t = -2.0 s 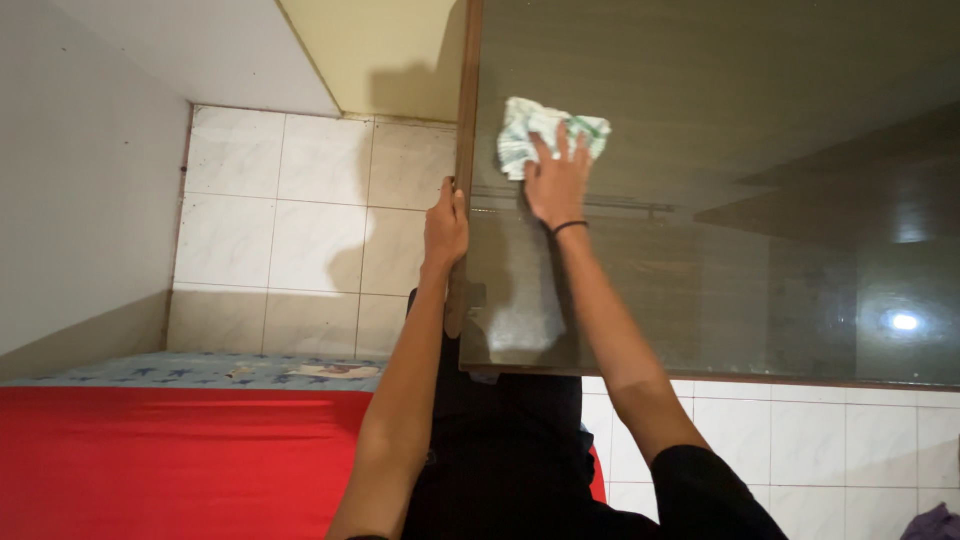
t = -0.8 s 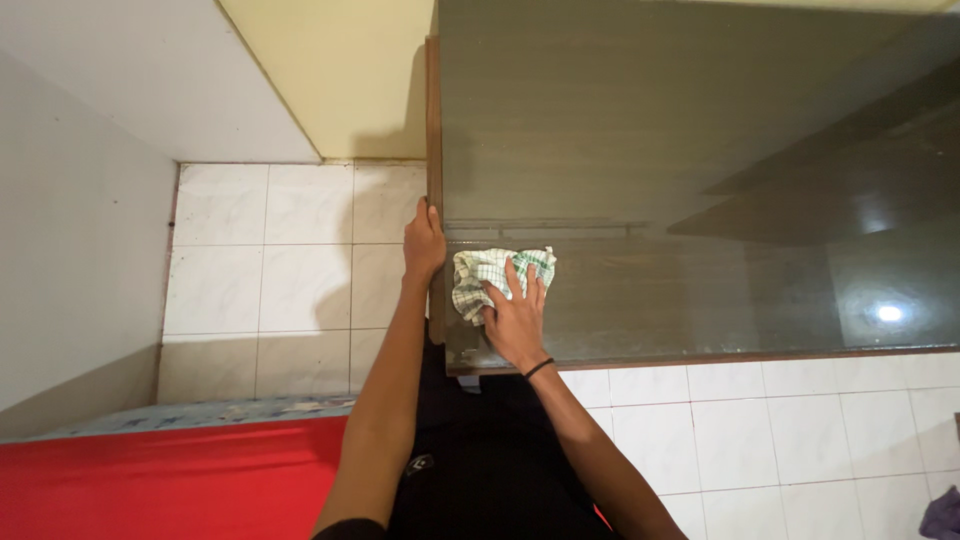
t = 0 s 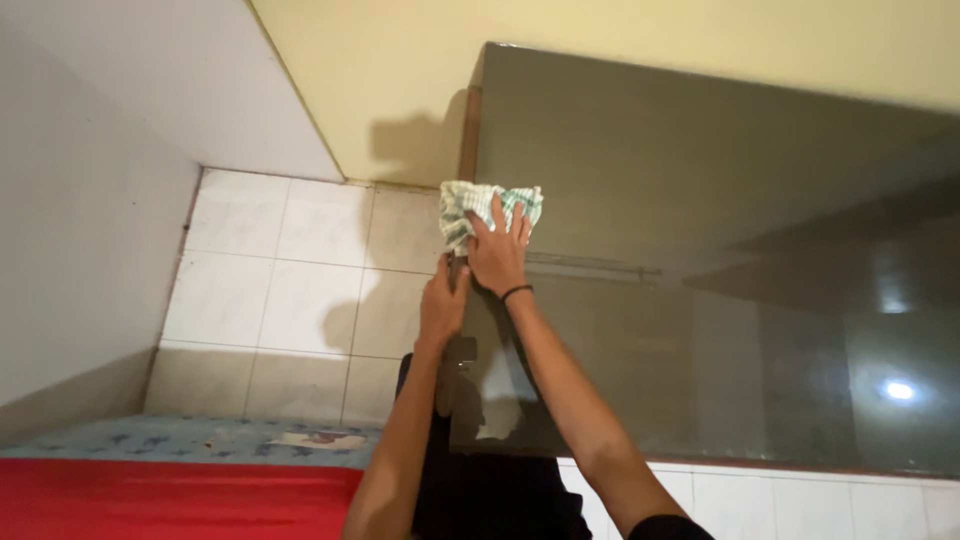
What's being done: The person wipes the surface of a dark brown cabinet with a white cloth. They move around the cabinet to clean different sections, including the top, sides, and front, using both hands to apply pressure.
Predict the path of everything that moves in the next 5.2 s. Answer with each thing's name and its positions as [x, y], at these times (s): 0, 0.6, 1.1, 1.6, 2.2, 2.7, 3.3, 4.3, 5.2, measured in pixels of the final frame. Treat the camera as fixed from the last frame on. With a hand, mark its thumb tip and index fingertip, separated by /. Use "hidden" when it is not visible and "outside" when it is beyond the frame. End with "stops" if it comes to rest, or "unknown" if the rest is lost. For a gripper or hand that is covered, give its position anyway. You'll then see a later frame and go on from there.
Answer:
white and green checked cloth: [487, 213] [486, 150] [510, 258] [537, 185] [551, 240] [565, 253] [560, 208] [532, 211] [568, 201]
left hand: [468, 271]/[447, 254] [464, 262]/[443, 245] [451, 262]/[434, 245] [463, 266]/[438, 244] [463, 276]/[438, 253] stops
right hand: [473, 238]/[469, 212] [471, 178]/[469, 151] [494, 289]/[495, 260] [516, 211]/[520, 185] [532, 268]/[535, 242] [544, 281]/[550, 254] [537, 235]/[542, 207] [509, 239]/[511, 215] [543, 229]/[554, 205]

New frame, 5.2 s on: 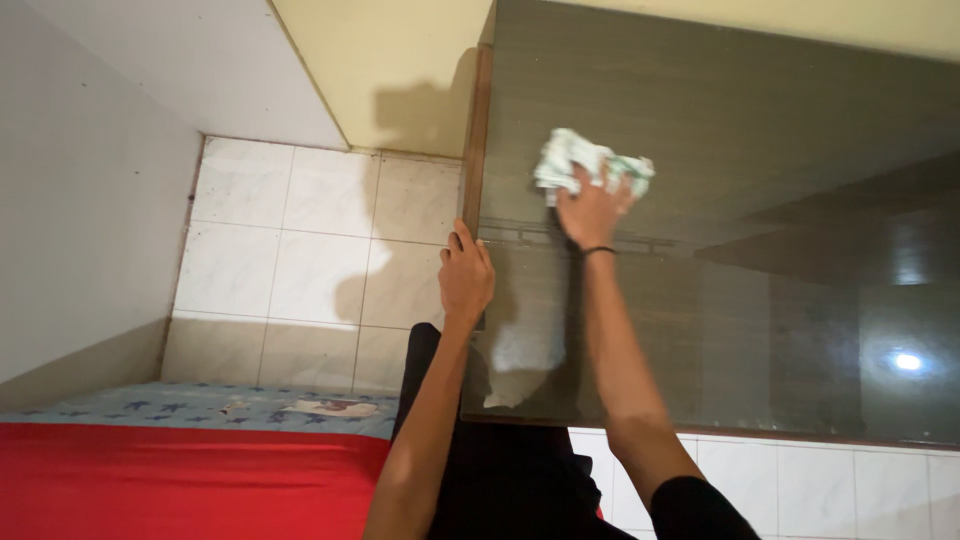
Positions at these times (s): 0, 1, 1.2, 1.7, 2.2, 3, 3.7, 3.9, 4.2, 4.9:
white and green checked cloth: [590, 165] [593, 119] [497, 130] [609, 114] [488, 85] [642, 66] [567, 69] [618, 24] outside outside
left hand: [481, 244]/[456, 221] [486, 238]/[460, 215] [487, 238]/[463, 215] [492, 239]/[463, 218] [496, 237]/[467, 214] [514, 153]/[476, 129] [512, 145]/[479, 127] [515, 142]/[481, 126] [514, 142]/[478, 123] [509, 136]/[474, 118]
right hand: [563, 193]/[575, 169] [565, 142]/[578, 119] [497, 159]/[494, 140] [579, 141]/[601, 111] [488, 113]/[488, 91] [606, 93]/[631, 67] [562, 92]/[573, 73] [584, 61]/[609, 27] [513, 27]/outside [633, 9]/outside

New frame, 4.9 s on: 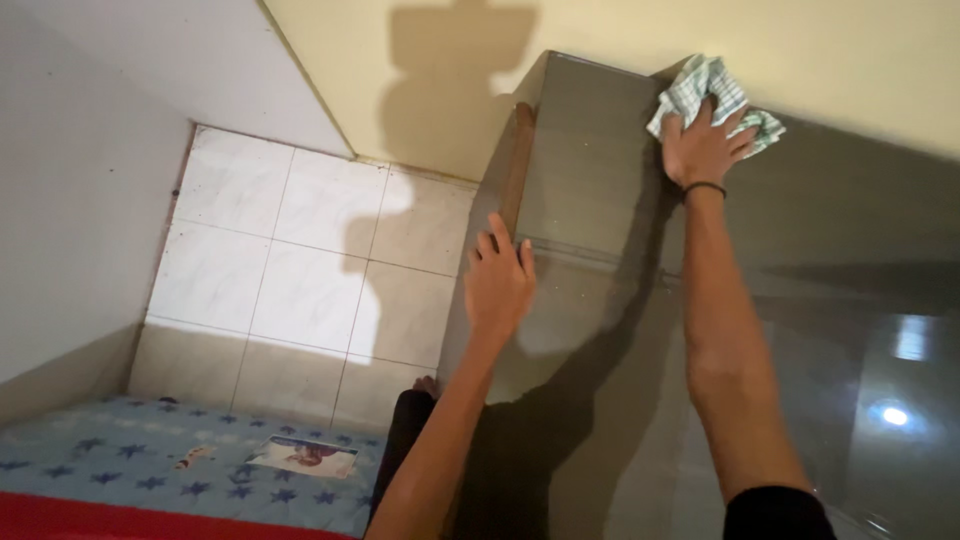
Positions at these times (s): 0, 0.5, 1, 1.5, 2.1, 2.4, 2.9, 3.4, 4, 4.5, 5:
white and green checked cloth: [713, 106] [555, 63] [542, 136] [544, 324] [640, 242] [656, 161] [632, 116] [560, 329] [582, 247] [592, 100] [537, 223]
left hand: [526, 243]/[489, 215] [524, 242]/[488, 214] [518, 235]/[485, 209] [512, 259]/[493, 225] [521, 266]/[497, 217] [532, 276]/[511, 233] [523, 295]/[502, 249] [520, 277]/[502, 235] [509, 274]/[500, 238] [508, 302]/[498, 265] [501, 285]/[490, 246]
right hand: [673, 118]/[712, 99] [532, 93]/[542, 61] [518, 173]/[530, 147] [519, 362]/[529, 335] [603, 261]/[628, 235] [620, 185]/[645, 159] [623, 131]/[632, 124] [553, 353]/[567, 336] [554, 272]/[570, 245] [565, 119]/[585, 92] [545, 256]/[543, 233]

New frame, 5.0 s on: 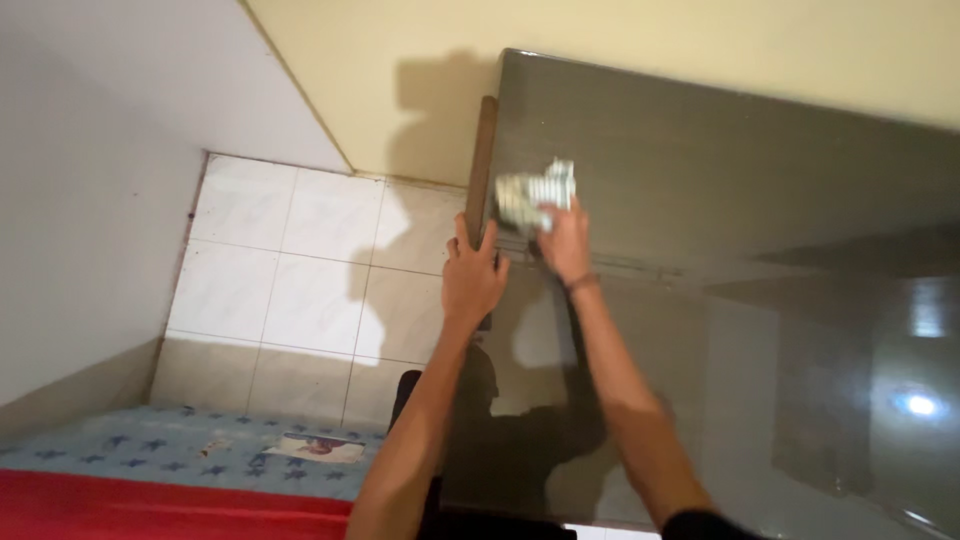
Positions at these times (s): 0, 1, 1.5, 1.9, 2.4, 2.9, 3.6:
white and green checked cloth: [534, 197] [552, 81] [523, 148] [531, 311] [540, 137] [551, 51] [530, 293]
left hand: [503, 258]/[489, 221] [528, 270]/[497, 235] [517, 249]/[491, 218] [511, 226]/[490, 201] [514, 236]/[488, 205] [539, 248]/[513, 214] [491, 233]/[481, 213]
right hand: [544, 228]/[540, 206] [526, 106]/[537, 83] [524, 182]/[526, 158] [525, 341]/[529, 321] [517, 167]/[528, 143] [532, 79]/[539, 54] [520, 327]/[520, 307]

